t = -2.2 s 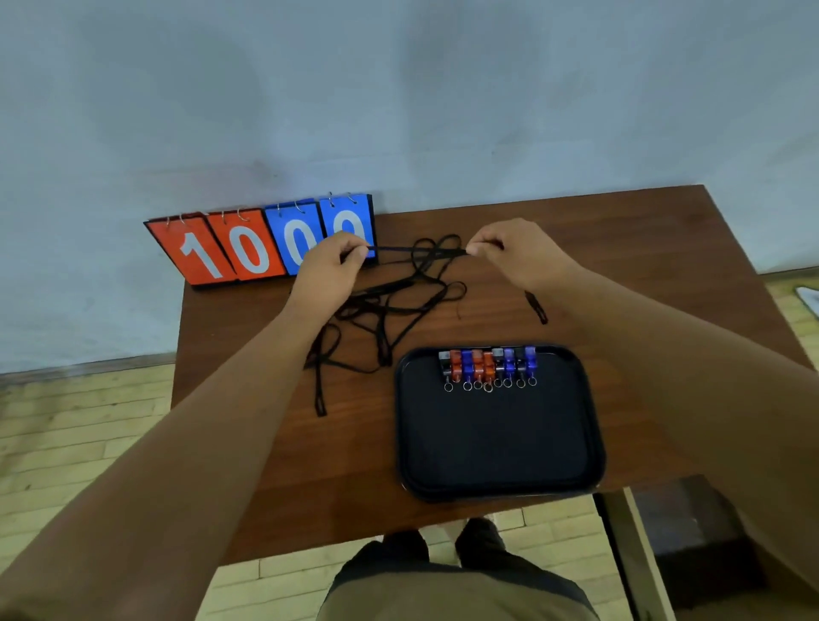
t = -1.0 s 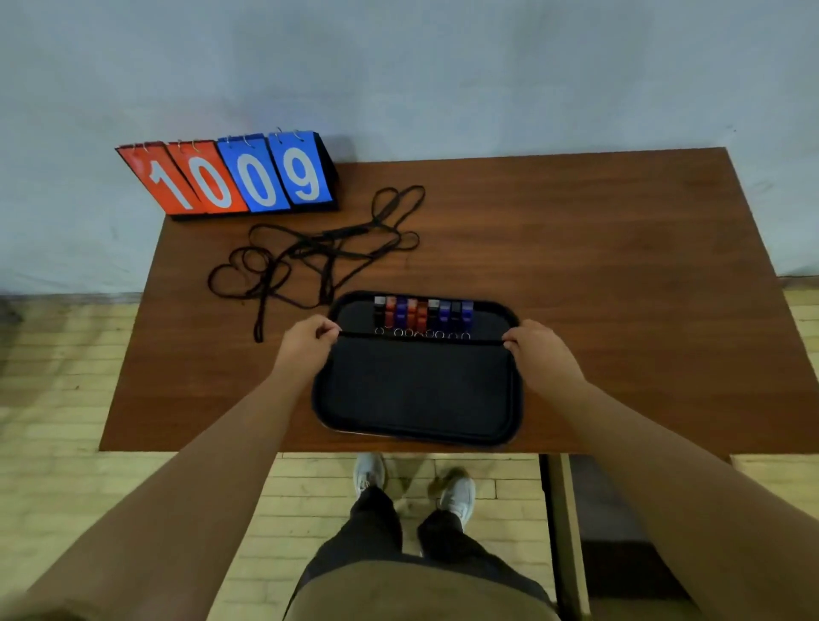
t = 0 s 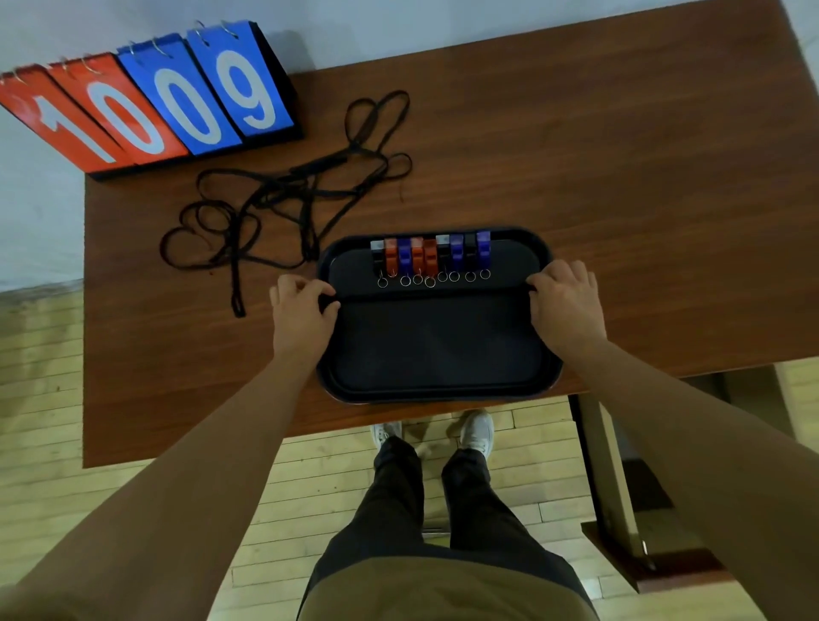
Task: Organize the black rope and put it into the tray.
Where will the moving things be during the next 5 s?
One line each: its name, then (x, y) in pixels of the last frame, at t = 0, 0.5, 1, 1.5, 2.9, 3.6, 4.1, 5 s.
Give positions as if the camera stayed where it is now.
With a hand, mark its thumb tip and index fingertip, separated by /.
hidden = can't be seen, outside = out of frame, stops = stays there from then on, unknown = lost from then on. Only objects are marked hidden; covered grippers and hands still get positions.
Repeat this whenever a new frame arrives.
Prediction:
black lanyard rope: (238, 237) (238, 237) (238, 237) (243, 230) (269, 109) (300, 142) (381, 213) (431, 301)
left hand: (335, 301)/(331, 292) (280, 253)/(284, 251) (243, 287)/(223, 290) (212, 283)/(211, 286) (186, 130)/(207, 145) (162, 135)/(187, 123) (264, 235)/(286, 236) (317, 303)/(313, 310)
right hand: (539, 296)/(536, 282) (441, 221)/(441, 211) (274, 251)/(274, 237) (251, 280)/(237, 265) (306, 47)/(314, 57) (362, 166)/(379, 184) (460, 213)/(483, 244) (542, 295)/(533, 296)

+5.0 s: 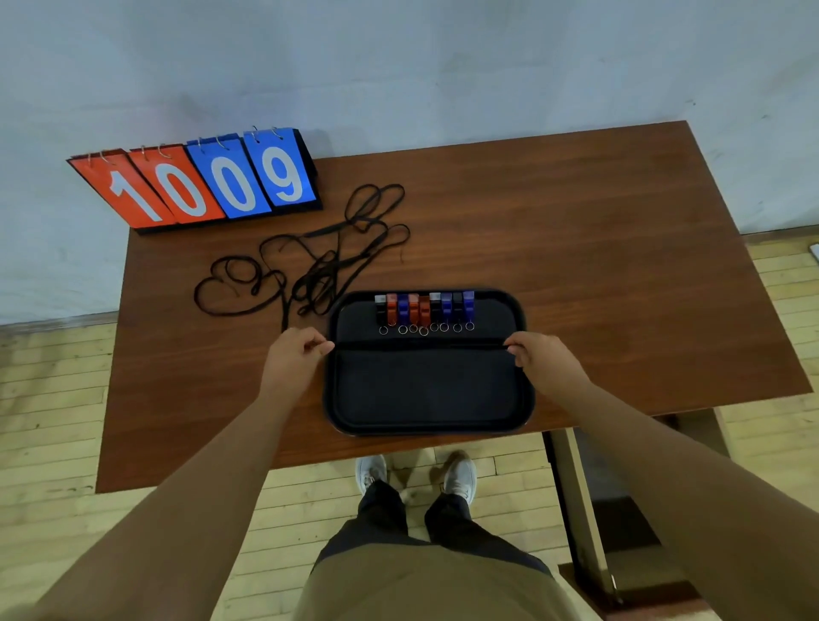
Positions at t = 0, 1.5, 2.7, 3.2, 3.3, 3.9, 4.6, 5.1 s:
black lanyard rope: hidden hidden (322, 229) (334, 202) (341, 177) (379, 187) (378, 186) (373, 208)
left hand: (329, 345)/(326, 351) (302, 310)/(299, 303) (312, 247)/(298, 224) (295, 202)/(291, 208) (290, 186)/(291, 189) (292, 141)/(304, 163) (243, 229)/(241, 258) (319, 162)/(347, 184)
right hand: (516, 345)/(508, 345) (460, 280)/(459, 272) (335, 231)/(334, 232) (359, 182)/(357, 188) (382, 156)/(378, 164) (424, 191)/(422, 156) (479, 151)/(468, 172) (405, 180)/(395, 178)

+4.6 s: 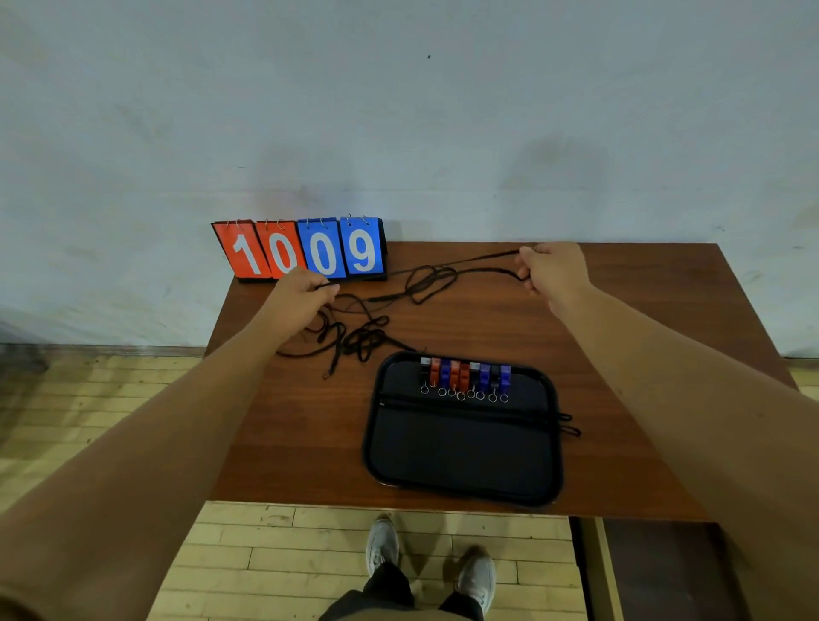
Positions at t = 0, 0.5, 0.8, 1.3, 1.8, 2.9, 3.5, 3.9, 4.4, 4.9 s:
black lanyard rope: (442, 266) (439, 281) (437, 265) (440, 368) (461, 417) stops
black lanyard rope: hidden hidden hidden hidden (370, 336) (370, 336) (370, 336) (370, 336) (379, 334) (383, 312)
left hand: (338, 285)/(332, 306) (409, 244)/(426, 261) (393, 237)/(403, 249) (380, 360)/(383, 359) (385, 407)/(390, 405) (385, 411)/(386, 406) (375, 384)/(374, 383) (355, 337)/(358, 333) (381, 333)/(379, 321) (368, 313)/(370, 313)
right hand: (525, 249)/(515, 263) (466, 264)/(457, 261) (451, 271)/(431, 288) (495, 372)/(496, 388) (546, 426)/(537, 422) (550, 435)/(551, 433) (537, 395)/(537, 389) (439, 333)/(441, 328) (398, 343)/(403, 335) (402, 313)/(405, 316)

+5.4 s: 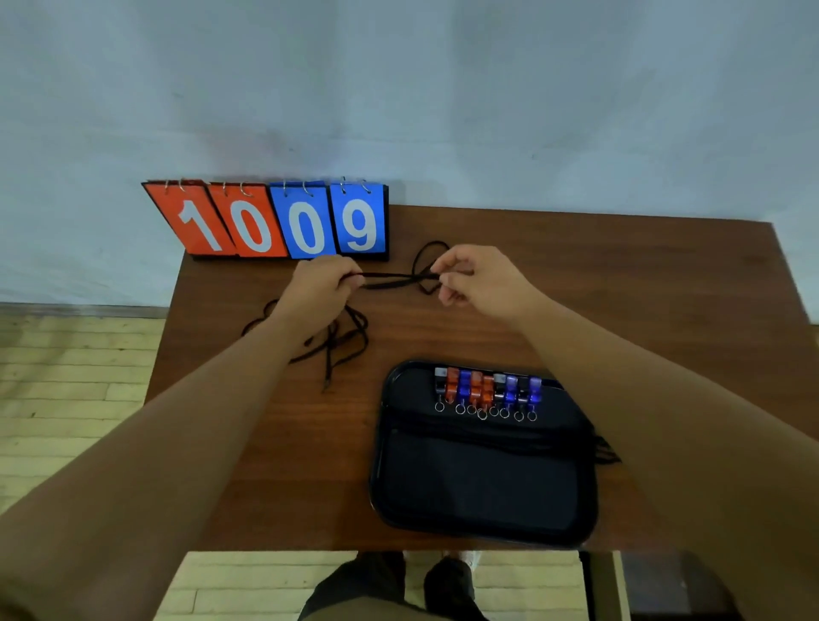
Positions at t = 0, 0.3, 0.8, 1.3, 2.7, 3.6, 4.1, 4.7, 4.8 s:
black lanyard rope: (394, 278) (434, 274) (487, 311) (491, 316) (553, 388) (502, 471) (489, 459) (487, 451) (487, 450)
left hand: (361, 276)/(361, 282) (347, 273)/(346, 280) (414, 283)/(426, 299) (437, 294)/(431, 307) (539, 373)/(544, 383) (423, 449)/(427, 455) (400, 439)/(401, 435) (395, 431)/(395, 418) (393, 432)/(394, 424)
right hand: (448, 276)/(437, 272) (540, 278)/(529, 278) (562, 316)/(543, 310) (520, 327)/(499, 342) (556, 384)/(528, 378) (585, 482)/(570, 475) (577, 475)/(572, 464) (586, 463)/(579, 457) (584, 461)/(578, 454)

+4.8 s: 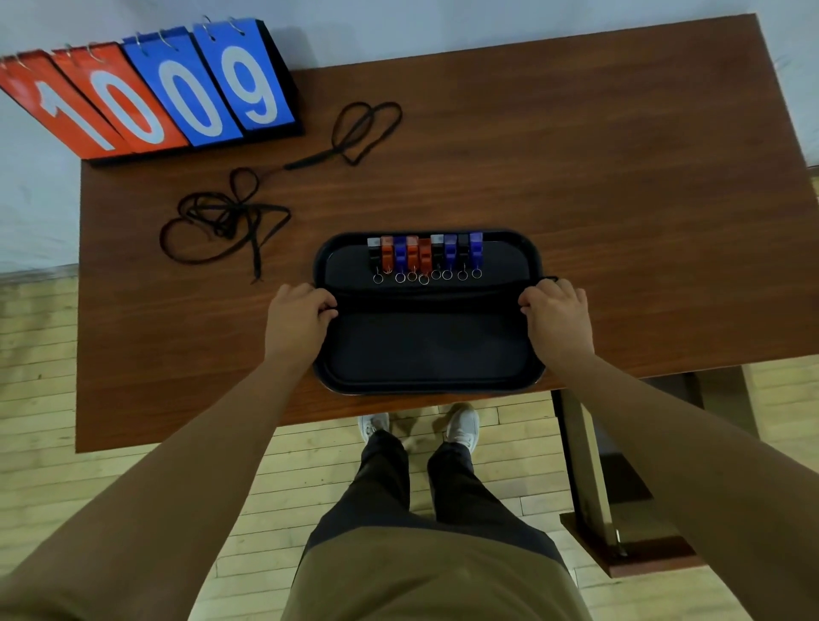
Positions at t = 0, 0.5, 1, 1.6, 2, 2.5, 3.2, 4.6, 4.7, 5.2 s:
black lanyard rope: (244, 211) (244, 211) (244, 211) (243, 218) (229, 204) (182, 131) (373, 228) (432, 318) stops
left hand: (331, 309)/(332, 303) (300, 279)/(300, 275) (207, 260)/(208, 256) (250, 266)/(247, 263) (207, 213)/(213, 209) (131, 120)/(136, 108) (260, 231)/(270, 231) (321, 317)/(323, 313) (318, 314)/(320, 310) (320, 304)/(319, 299)
right hand: (532, 309)/(527, 304) (510, 279)/(510, 275) (304, 218)/(308, 205) (277, 242)/(278, 239) (261, 211)/(263, 208) (184, 122)/(188, 145) (435, 227)/(431, 241) (549, 314)/(548, 315) (547, 310)/(545, 310) (542, 308)/(542, 297)

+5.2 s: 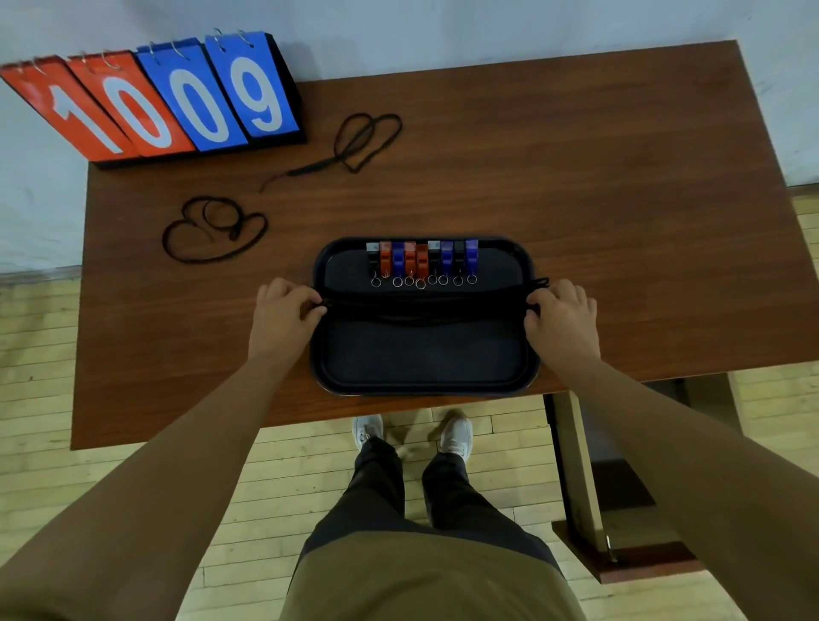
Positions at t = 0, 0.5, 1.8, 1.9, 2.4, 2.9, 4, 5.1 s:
black lanyard rope: (357, 143) (357, 143) (316, 127) (317, 117) (365, 169) (409, 285) (425, 327) (422, 337)
left hand: (319, 306)/(317, 301) (293, 207)/(291, 205) (269, 111)/(280, 113) (261, 114)/(277, 114) (267, 172)/(283, 179) (318, 281)/(324, 291) (323, 324)/(327, 323) (325, 321)/(327, 322)
right hand: (535, 313)/(534, 302) (440, 201)/(443, 191) (314, 124)/(319, 135) (319, 113)/(316, 128) (407, 159)/(403, 171) (475, 283)/(471, 289) (525, 329)/(526, 328) (520, 340)/(518, 337)

